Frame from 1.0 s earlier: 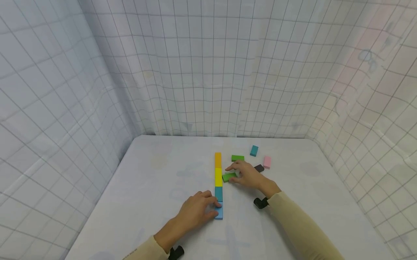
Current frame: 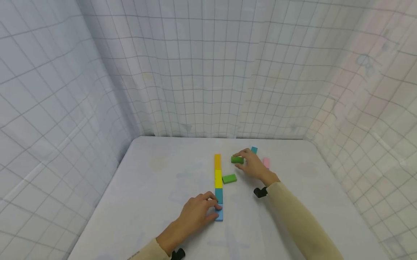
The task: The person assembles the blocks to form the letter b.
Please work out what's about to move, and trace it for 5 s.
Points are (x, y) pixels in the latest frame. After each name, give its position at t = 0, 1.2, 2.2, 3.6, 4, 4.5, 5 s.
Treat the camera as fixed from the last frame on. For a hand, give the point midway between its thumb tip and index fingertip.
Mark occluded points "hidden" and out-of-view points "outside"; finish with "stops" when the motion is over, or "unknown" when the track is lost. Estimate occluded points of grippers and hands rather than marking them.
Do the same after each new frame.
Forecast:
green block: (237, 160) (238, 162) (239, 164) (242, 166) (243, 168) (243, 171) (244, 175)
right hand: (228, 161) (229, 162) (230, 163) (233, 166) (234, 169) (234, 172) (235, 175)

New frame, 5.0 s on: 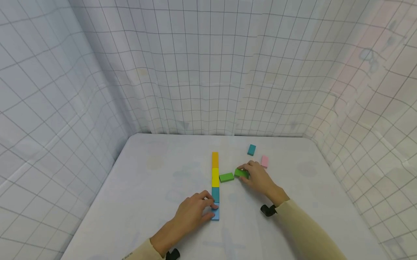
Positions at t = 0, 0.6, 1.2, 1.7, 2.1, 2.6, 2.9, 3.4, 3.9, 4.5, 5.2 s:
right hand: (232, 174) (232, 176) (232, 177) (232, 178) (231, 178) (232, 178) (231, 178) (232, 178) (234, 175) (244, 170) (247, 169)

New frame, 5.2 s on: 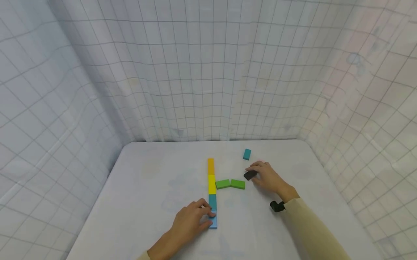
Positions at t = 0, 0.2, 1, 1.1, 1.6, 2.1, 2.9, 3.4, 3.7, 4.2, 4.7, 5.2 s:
black block: (250, 175) (250, 175) (252, 177) (252, 178) (252, 180) (251, 181) (252, 182) (253, 184) (253, 187) (252, 190) (251, 193) (249, 194)
right hand: (243, 174) (243, 174) (244, 178) (243, 179) (244, 181) (243, 182) (243, 183) (244, 185) (244, 188) (243, 192) (242, 194) (241, 196)

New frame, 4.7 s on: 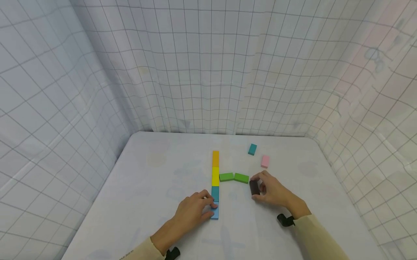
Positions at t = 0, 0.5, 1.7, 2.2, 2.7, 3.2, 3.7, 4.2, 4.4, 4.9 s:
right hand: (245, 189) (244, 190) (243, 191) (244, 190) (244, 190) (245, 185) (248, 177) (252, 170) (253, 167) (254, 163)

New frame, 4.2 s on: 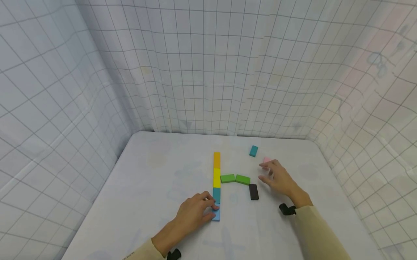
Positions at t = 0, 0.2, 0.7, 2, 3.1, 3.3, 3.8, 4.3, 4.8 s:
pink block: (267, 161) (267, 161) (267, 161) (267, 169) (268, 175) (268, 176) (268, 178) (267, 178) (265, 180)
right hand: (253, 171) (254, 169) (255, 165) (257, 170) (259, 176) (259, 177) (259, 178) (259, 178) (256, 180)

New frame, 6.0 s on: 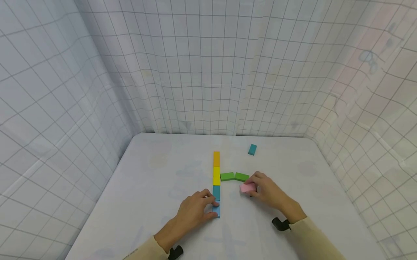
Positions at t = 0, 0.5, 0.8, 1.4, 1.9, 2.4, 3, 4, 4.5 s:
pink block: (248, 188) (241, 194) (236, 198) (230, 207) stops
right hand: (239, 190) (233, 196) (229, 200) (221, 209) (220, 211) (220, 212) (220, 212) (232, 195) (241, 183)

